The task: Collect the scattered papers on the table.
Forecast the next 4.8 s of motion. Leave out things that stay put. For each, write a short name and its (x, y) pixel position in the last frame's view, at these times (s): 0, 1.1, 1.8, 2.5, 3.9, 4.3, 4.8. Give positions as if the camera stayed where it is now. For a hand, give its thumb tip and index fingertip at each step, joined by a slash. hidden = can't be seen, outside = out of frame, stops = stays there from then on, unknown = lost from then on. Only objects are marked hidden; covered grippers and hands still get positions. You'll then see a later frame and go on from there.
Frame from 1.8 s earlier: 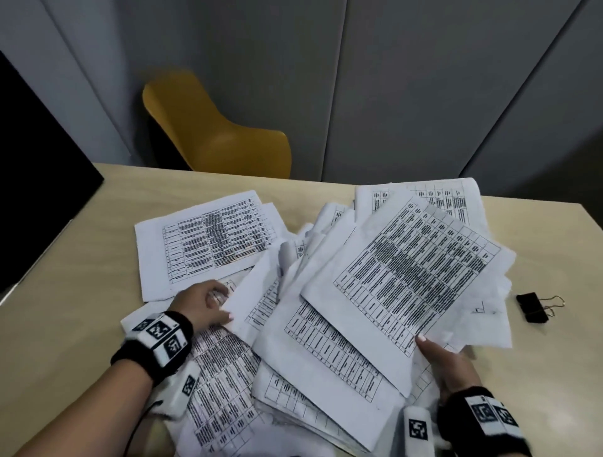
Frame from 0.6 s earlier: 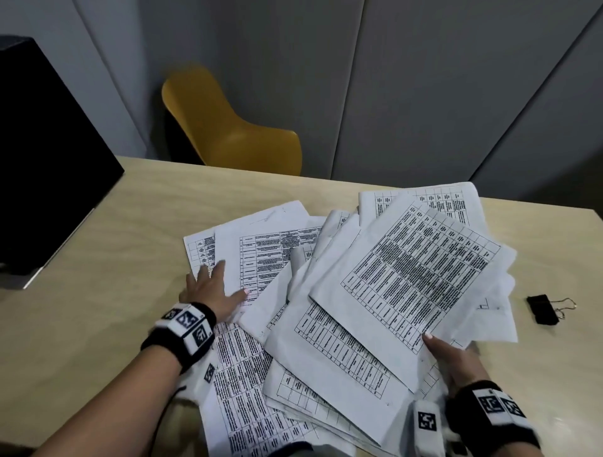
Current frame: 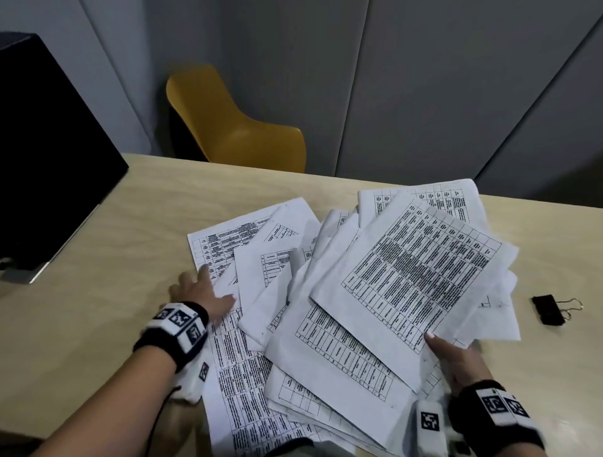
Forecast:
stack of printed white papers: (363, 316) (362, 311) (357, 308) (339, 315) (338, 299) (329, 296) (312, 300)
left hand: (236, 297)/(206, 268) (261, 308)/(251, 298) (246, 287)/(240, 286) (221, 314)/(206, 305) (268, 300)/(245, 277) (254, 303)/(242, 271) unknown
right hand: (424, 335)/(440, 354) (419, 329)/(417, 335) (416, 328)/(433, 333) (408, 335)/(430, 334) (387, 326)/(384, 323) unknown

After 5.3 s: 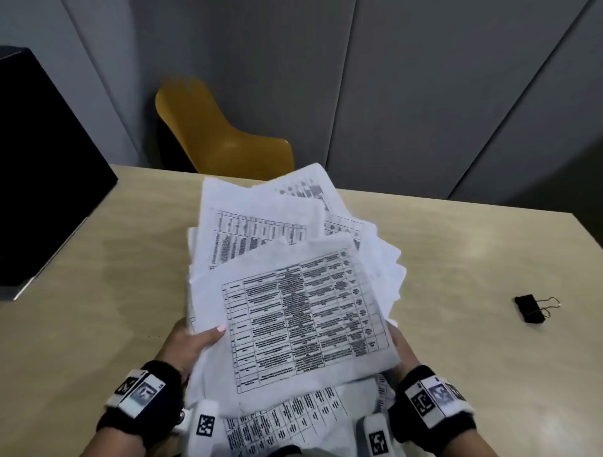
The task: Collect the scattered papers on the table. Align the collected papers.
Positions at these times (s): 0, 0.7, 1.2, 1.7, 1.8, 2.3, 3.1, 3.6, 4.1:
stack of printed white papers: (294, 311) (244, 305) (244, 306) (251, 314) (253, 315) (290, 324) (315, 323) (313, 326) (302, 329)
left hand: (222, 330)/(222, 320) (182, 339)/(183, 335) (182, 343)/(185, 330) (185, 341)/(187, 331) (185, 341)/(188, 331) (220, 335)/(222, 322) (252, 299)/(224, 276) (258, 340)/(253, 323) (248, 344)/(248, 333)
right hand: (355, 330)/(351, 319) (377, 293)/(374, 283) (359, 281)/(381, 234) (343, 336)/(345, 318) (339, 332)/(342, 321) (364, 308)/(344, 315) (368, 355)/(374, 349) (372, 345)/(380, 341) (361, 320)/(366, 310)

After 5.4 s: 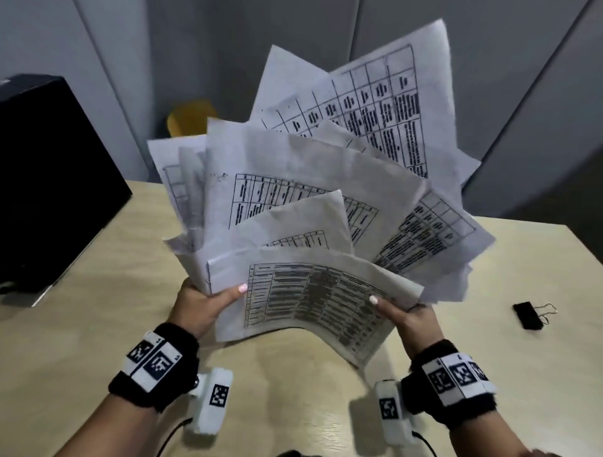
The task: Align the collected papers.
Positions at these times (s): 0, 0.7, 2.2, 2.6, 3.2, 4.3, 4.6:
stack of printed white papers: (322, 217) (326, 214) (327, 233) (322, 239) (325, 242) (317, 240) (312, 245)
left hand: (251, 287)/(242, 271) (247, 274)/(236, 259) (250, 288)/(242, 261) (227, 287)/(241, 254) (241, 294)/(244, 248) (243, 290)/(244, 275) (245, 291)/(245, 270)
right hand: (367, 302)/(374, 288) (377, 294)/(389, 282) (383, 292)/(391, 281) (379, 303)/(386, 282) (381, 304)/(389, 287) (435, 279)/(419, 264) (403, 236)/(384, 228)

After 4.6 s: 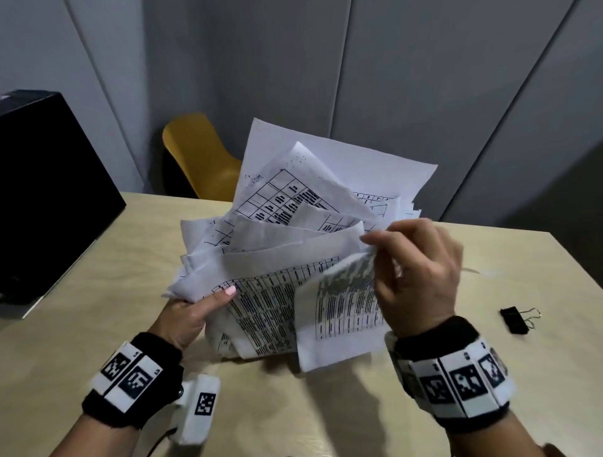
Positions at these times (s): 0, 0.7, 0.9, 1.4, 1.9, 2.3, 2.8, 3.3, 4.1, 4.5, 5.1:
stack of printed white papers: (300, 253) (297, 264) (302, 262) (307, 250) (301, 255) (296, 254) (290, 251) (294, 258) (293, 264) (291, 270) (283, 268)
left hand: (235, 297)/(236, 278) (241, 301)/(240, 281) (234, 291)/(231, 286) (249, 285)/(241, 265) (239, 293)/(230, 260) (235, 287)/(227, 266) (221, 284)/(220, 268) (222, 295)/(221, 268) (228, 312)/(226, 271) (233, 320)/(229, 276) (234, 309)/(227, 270)
right hand: (384, 242)/(367, 235) (309, 257)/(313, 234) (365, 289)/(454, 241) (357, 296)/(364, 278) (386, 286)/(410, 244) (406, 283)/(421, 274) (398, 271)/(403, 266) (364, 306)/(350, 295) (344, 288)/(352, 269) (378, 269)/(410, 229) (377, 241)/(392, 201)

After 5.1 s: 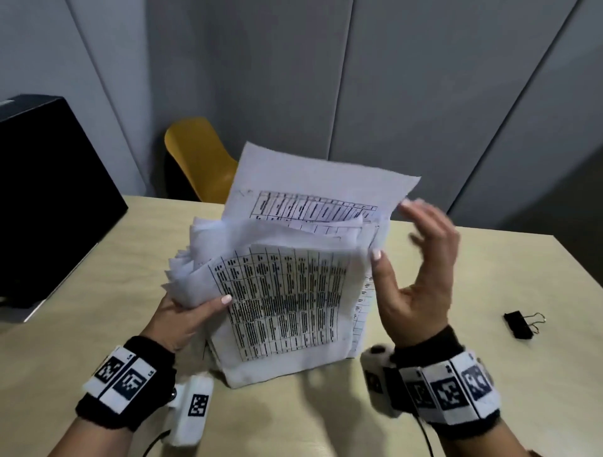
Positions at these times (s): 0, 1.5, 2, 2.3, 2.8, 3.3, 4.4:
stack of printed white papers: (285, 273) (289, 298) (297, 274) (298, 282) (300, 274) (295, 272) (282, 280)
left hand: (236, 316)/(228, 276) (237, 320)/(236, 286) (241, 307)/(234, 273) (247, 299)/(245, 277) (252, 297)/(240, 280) (242, 305)/(235, 272) (234, 310)/(236, 281)
right hand: (379, 247)/(394, 206) (356, 305)/(359, 291) (382, 291)/(392, 271) (404, 274)/(407, 278) (410, 220)/(373, 211) (385, 213)/(358, 205) (321, 187)/(287, 194)

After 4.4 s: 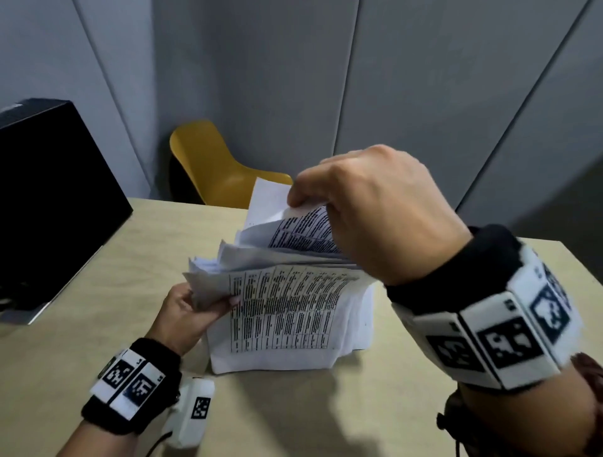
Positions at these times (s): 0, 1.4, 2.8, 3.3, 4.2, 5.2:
stack of printed white papers: (287, 287) (271, 285) (261, 334) (271, 341) (289, 299) (313, 270)
left hand: (239, 316)/(241, 287) (221, 279)/(221, 278) (202, 318)/(197, 310) (226, 340)/(219, 323) (244, 311)/(241, 298) (270, 298)/(261, 262)
right hand: (329, 195)/(294, 201) (337, 305)/(330, 284) (339, 296)/(340, 301) (324, 313)/(330, 311) (337, 308)/(341, 293) (355, 283)/(365, 259)

